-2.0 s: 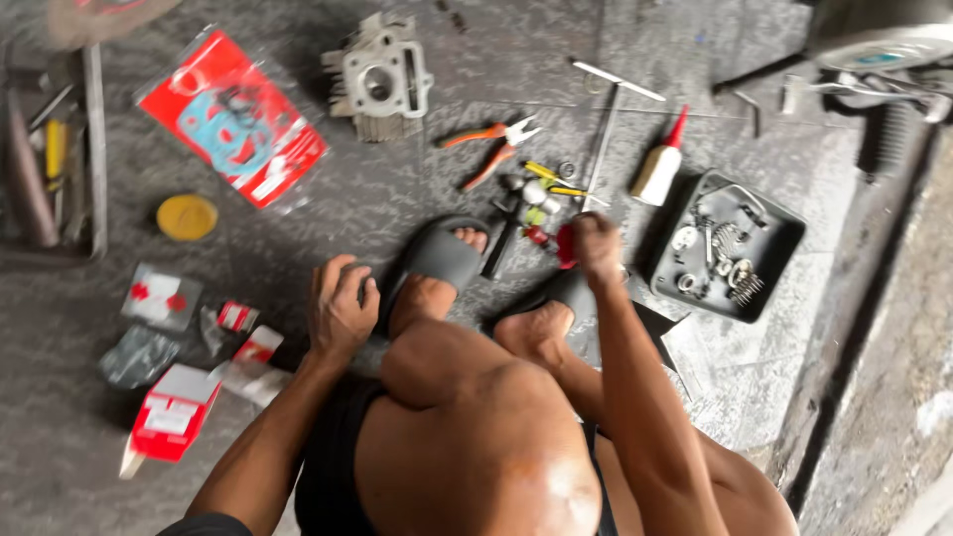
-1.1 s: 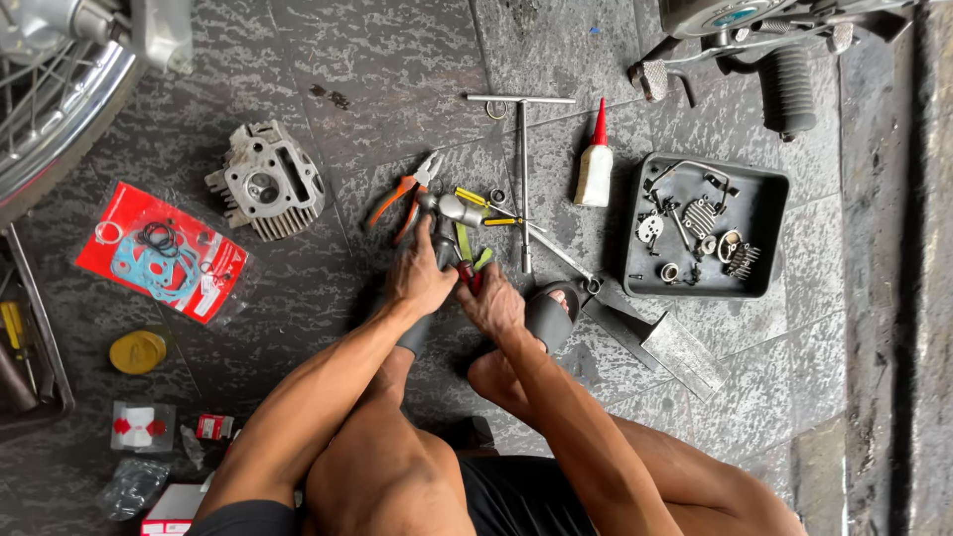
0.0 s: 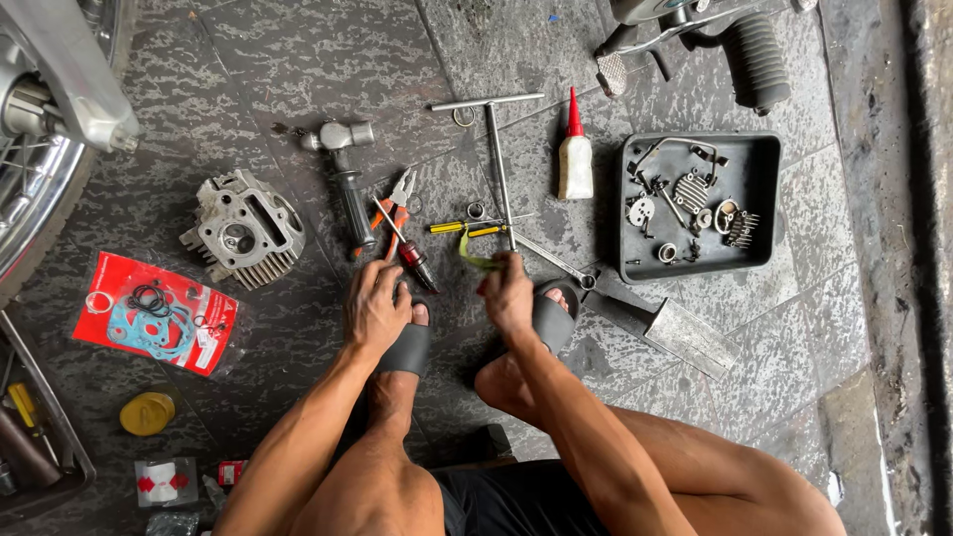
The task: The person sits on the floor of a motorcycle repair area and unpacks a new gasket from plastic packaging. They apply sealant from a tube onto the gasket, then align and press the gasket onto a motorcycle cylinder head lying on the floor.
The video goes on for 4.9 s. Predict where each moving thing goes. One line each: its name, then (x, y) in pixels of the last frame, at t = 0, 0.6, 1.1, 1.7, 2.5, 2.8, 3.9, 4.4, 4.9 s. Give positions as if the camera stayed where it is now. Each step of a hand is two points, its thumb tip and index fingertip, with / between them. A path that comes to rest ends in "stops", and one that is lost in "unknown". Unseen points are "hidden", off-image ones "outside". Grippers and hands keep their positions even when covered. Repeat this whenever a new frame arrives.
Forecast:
long ring spanner: (551, 259) (551, 259) (551, 259) (551, 259) (551, 259) (551, 259) (551, 259) (551, 259) (498, 247)
sealant bottle with red nozzle: (575, 158) (575, 158) (575, 158) (575, 158) (575, 158) (575, 153) (588, 145) (580, 136) (580, 136)
red and green rag: (475, 255) (481, 215) (473, 202) (463, 187) (450, 242) (554, 185) (553, 171) hidden hidden
thin metal ring: (463, 115) (463, 115) (459, 121) (451, 140) (405, 229) hidden hidden hidden hidden
left hand: (404, 284)/(399, 267) (415, 201)/(413, 198) (407, 199)/(411, 188) (404, 205)/(413, 183) (396, 198)/(408, 212) (367, 257)/(368, 283) unknown
right hand: (494, 265)/(493, 255) (473, 154)/(488, 146) (459, 121)/(461, 122) (446, 134)/(457, 114) (445, 217)/(446, 213) (547, 163)/(580, 162) (555, 143)/(601, 135) (522, 247)/(541, 221) (498, 236)/(514, 221)

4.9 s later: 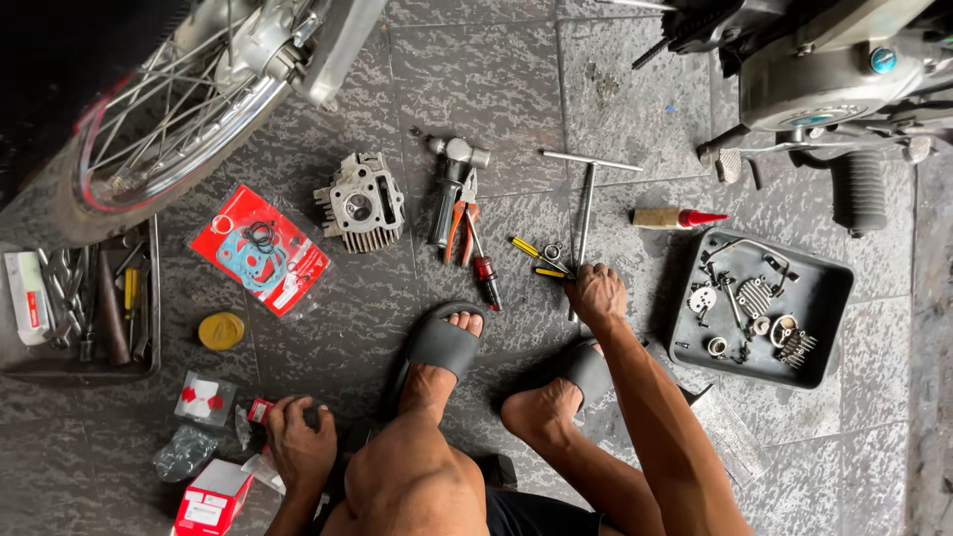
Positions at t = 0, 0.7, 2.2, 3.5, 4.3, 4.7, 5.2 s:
ball-peen hammer: (451, 186) (451, 186) (451, 186) (451, 167) (457, 232) (184, 294) (30, 243)
orange-handled pliers: (465, 211) (465, 211) (465, 211) hidden (464, 272) (216, 313) (70, 256)
red-handled screwdriver: (484, 271) (484, 271) (484, 271) hidden hidden (499, 263) (502, 264)
small yellow screwdriver: (526, 247) (470, 167) (379, 159) stops
T-handle socket wrench: (585, 216) (585, 216) (585, 216) (490, 143) (508, 140) (513, 146) (535, 155)
long ring spanner: (598, 264) (504, 260) (510, 231) (497, 267) (513, 264) (520, 257) (539, 273)
left hand: (324, 406)/(310, 399) (349, 372)/(342, 369) (387, 414)/(377, 413) (459, 203)/(440, 173) (440, 287)/(434, 266) (206, 346)/(176, 333) (56, 252)/(21, 257)
right hand: (563, 283)/(581, 274) (505, 207)/(522, 215) (528, 228)/(544, 174) (465, 198)/(510, 175) (494, 199)/(525, 196) (499, 203)/(528, 204) (532, 210)/(536, 223)

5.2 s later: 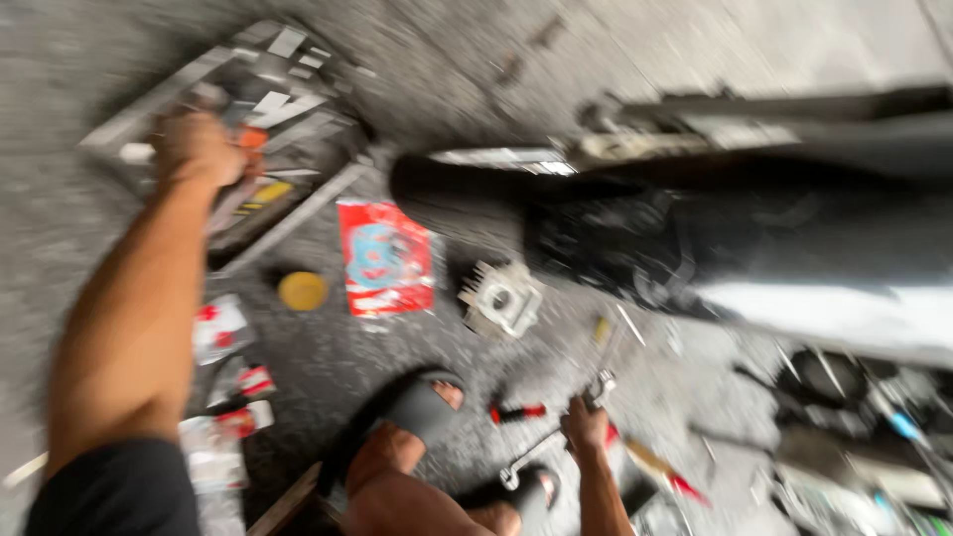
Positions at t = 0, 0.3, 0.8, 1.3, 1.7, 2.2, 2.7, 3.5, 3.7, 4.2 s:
orange-handled pliers: (249, 141) (222, 152) stops
red-handled screwdriver: (521, 412) (520, 454) (476, 468) (456, 448) (418, 428) (432, 404) (447, 379) (347, 303) (323, 285) (265, 241)
small yellow screwdriver: (602, 331) (602, 331) (438, 299) (302, 175) (302, 175) (302, 175) (302, 175) (302, 175) (302, 175) hidden
small yellow screwdriver: hidden hidden hidden hidden hidden hidden hidden hidden (479, 344) (461, 378)
T-handle socket wrench: (608, 362) (632, 389) (530, 350) (453, 322) (391, 308) (279, 198) (258, 182) stops
long ring spanner: (545, 444) (543, 488) (518, 479) (481, 449) (428, 431) (435, 413) (459, 434) (382, 379) (327, 335) (274, 235)
left hand: (251, 136)/(215, 110) (433, 345)/(435, 343) (460, 316)/(462, 327) (272, 206)/(251, 191) (376, 303)/(396, 305) (255, 145)/(282, 170) (332, 146)/(325, 151) (364, 388)/(366, 361) (327, 349)/(323, 316) (227, 191)/(180, 180)
right hand: (574, 394)/(571, 405) (580, 444)/(571, 457) (512, 442)/(516, 446) (479, 419)/(480, 400) (431, 399)/(435, 380) (436, 364)/(430, 341) (459, 375)/(452, 365) (444, 311)/(439, 323) (452, 337)/(446, 357) (453, 384)/(442, 394)

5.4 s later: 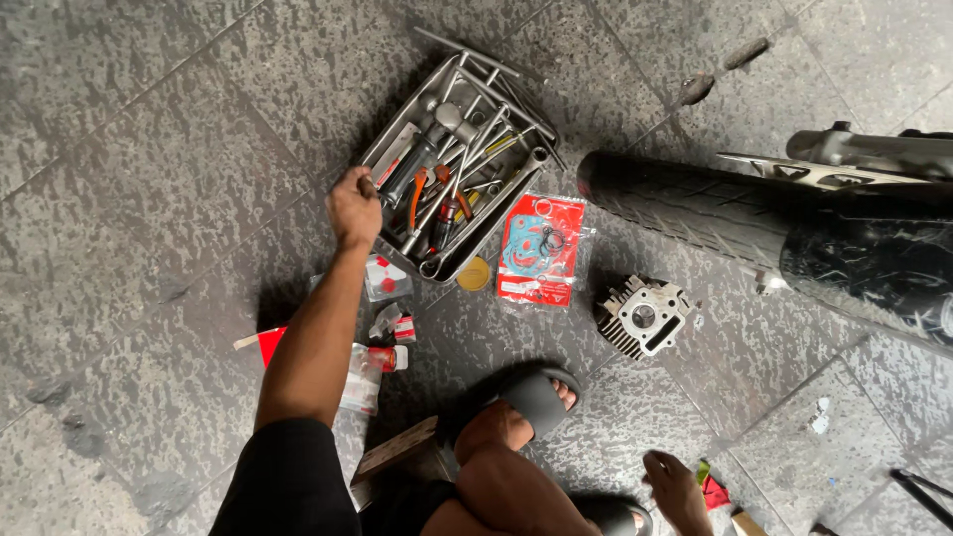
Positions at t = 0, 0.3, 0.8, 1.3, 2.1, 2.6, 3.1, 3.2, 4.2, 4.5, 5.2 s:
metal tool tray: (454, 167) (460, 163) (494, 187) stops
slim white box with red label: (395, 155) (395, 155) (403, 142) (445, 234) (559, 364) (506, 246) (541, 228) (544, 225) (492, 192) stops
red packet of blue gaskets: (541, 250) (541, 250) (541, 250) (541, 250) (541, 250) (541, 250) (541, 250) (541, 250) (536, 249) (535, 294) (527, 299)
left hand: (367, 170)/(367, 161) (389, 176)/(383, 172) (379, 150)/(373, 140) (443, 266)/(433, 250) (551, 383)/(541, 363) (509, 265)/(489, 256) (537, 247)/(520, 232) (541, 242)/(525, 226) (520, 315)/(524, 305) (528, 356)/(523, 350) (528, 374)/(521, 365)
right hand: (647, 449)/(645, 447) (684, 505)/(691, 507) outside (671, 515)/(690, 499) (615, 410)/(594, 402) (706, 525)/(698, 524) outside/(698, 535) outside/(696, 531) (558, 372)/(550, 372) (546, 362)/(543, 363) (539, 353)/(547, 344)

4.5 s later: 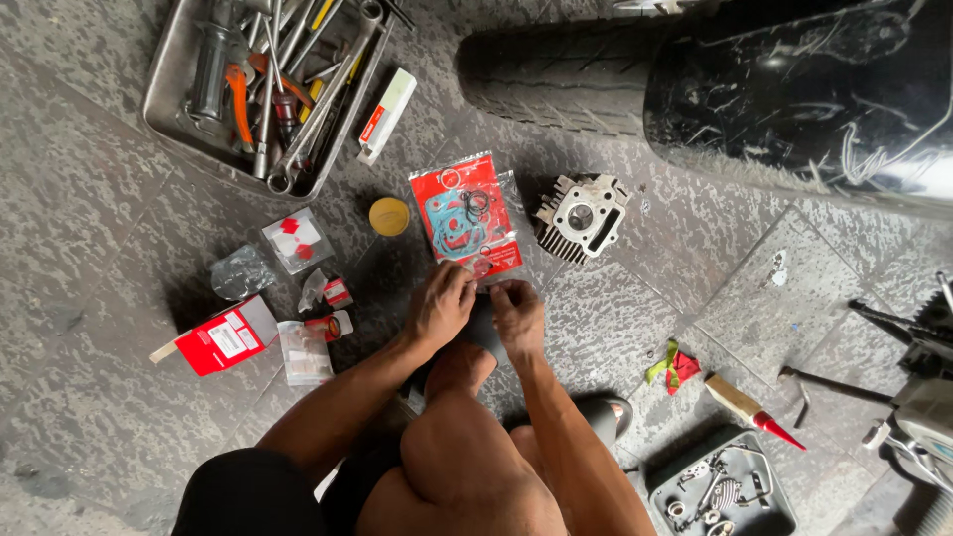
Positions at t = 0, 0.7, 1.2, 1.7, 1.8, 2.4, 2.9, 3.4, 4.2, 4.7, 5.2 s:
red packet of blue gaskets: (466, 217) (463, 224) (464, 228) (462, 222) (461, 221) (463, 222) (461, 227) (468, 225) (464, 224) (464, 225) (482, 264)
small clear bag of O-rings: (484, 205) (484, 205) (484, 205) (470, 223) (472, 223) (507, 261) (605, 323) (598, 320) (594, 313) stops
left hand: (474, 284)/(467, 280) (478, 302)/(469, 295) (477, 301)/(466, 296) (478, 301)/(470, 290) (480, 285)/(468, 273) (500, 253)/(487, 256) (487, 288)/(477, 279) (529, 281)/(508, 244) (484, 280)/(478, 261) (480, 266)/(471, 255) (495, 311)/(490, 304)
right hand: (496, 284)/(496, 286) (488, 277)/(495, 266) (526, 286)/(517, 278) (481, 252)/(502, 257) (481, 254)/(499, 260) (528, 285)/(515, 285) (607, 317)/(600, 325) (589, 333)/(608, 322) (526, 279)/(525, 280) (515, 305)/(507, 307) (516, 301)/(513, 294)

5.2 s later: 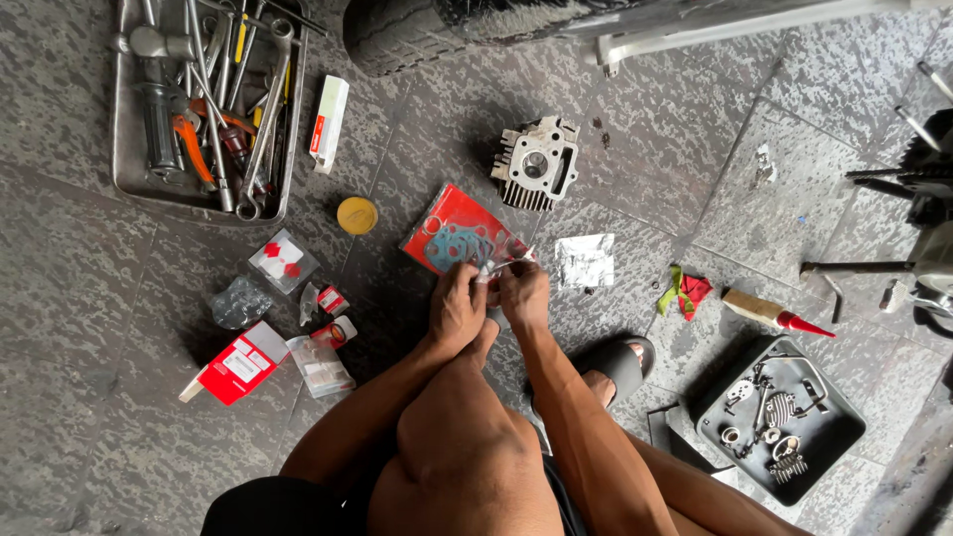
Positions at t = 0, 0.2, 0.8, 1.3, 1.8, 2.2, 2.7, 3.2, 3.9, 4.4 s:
red packet of blue gaskets: (462, 238) (476, 245) (497, 263) (489, 249) (456, 244) (496, 251) (523, 280) (524, 274) (526, 271) (543, 270)
grey gasket in clear bag: hidden (523, 270) (552, 276) (628, 284) (583, 312) (582, 329) stops
left hand: (483, 278)/(476, 272) (500, 301)/(493, 292) (460, 233)/(470, 240) (434, 222)/(449, 225) (402, 227)/(417, 231) (437, 228)/(447, 235) (497, 278)/(499, 256) (497, 264)/(501, 255) (490, 263)/(497, 251) (492, 254)/(502, 245)
right hand: (503, 264)/(500, 260) (509, 263)/(501, 273) (565, 286)/(561, 288) (665, 284)/(651, 284) (617, 309)/(605, 313) (592, 296)/(586, 286) (556, 319)/(552, 297) (531, 325)/(539, 297) (587, 295)/(583, 293) (644, 310)/(628, 296)

